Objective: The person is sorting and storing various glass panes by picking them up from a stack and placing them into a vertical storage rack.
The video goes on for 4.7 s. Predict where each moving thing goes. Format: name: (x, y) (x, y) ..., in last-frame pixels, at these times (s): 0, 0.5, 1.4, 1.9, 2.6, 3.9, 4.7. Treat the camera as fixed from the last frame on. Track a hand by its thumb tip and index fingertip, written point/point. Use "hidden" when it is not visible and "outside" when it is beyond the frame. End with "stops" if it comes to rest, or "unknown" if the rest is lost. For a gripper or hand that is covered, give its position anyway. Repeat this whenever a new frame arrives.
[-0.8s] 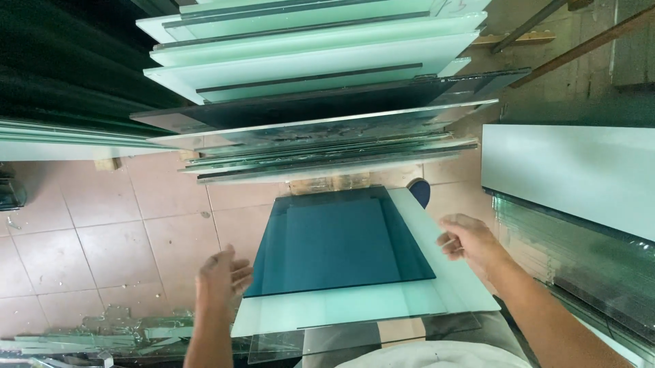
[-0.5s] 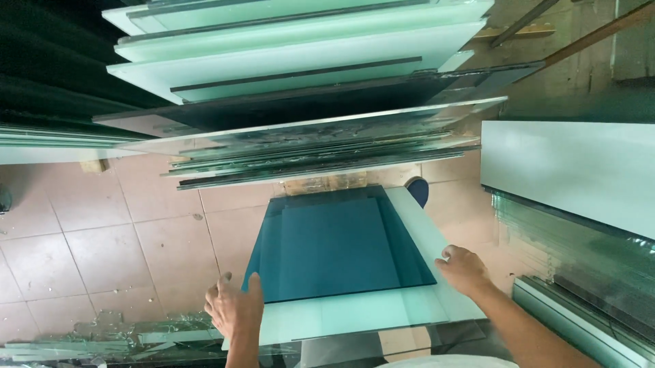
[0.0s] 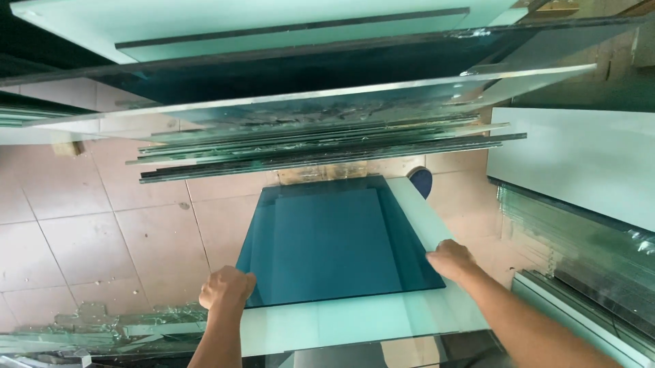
dark blue tinted glass pane: (336, 243) (330, 226) (330, 215) (331, 174) (331, 174) (331, 174) hidden
clear glass pane: hidden hidden hidden (335, 274) (336, 266) (320, 217) (328, 172)
left hand: (241, 284)/(242, 292) (245, 253)/(229, 263) (234, 237)/(235, 245) (250, 313)/(224, 296) (314, 351)/(311, 334) (253, 271)/(230, 251) (366, 330)/(350, 310)
right hand: (433, 257)/(440, 264) (420, 241)/(430, 253) (420, 215)/(419, 217) (457, 285)/(457, 257) (459, 338)/(430, 308) (464, 253)/(436, 233) (488, 336)/(489, 303)

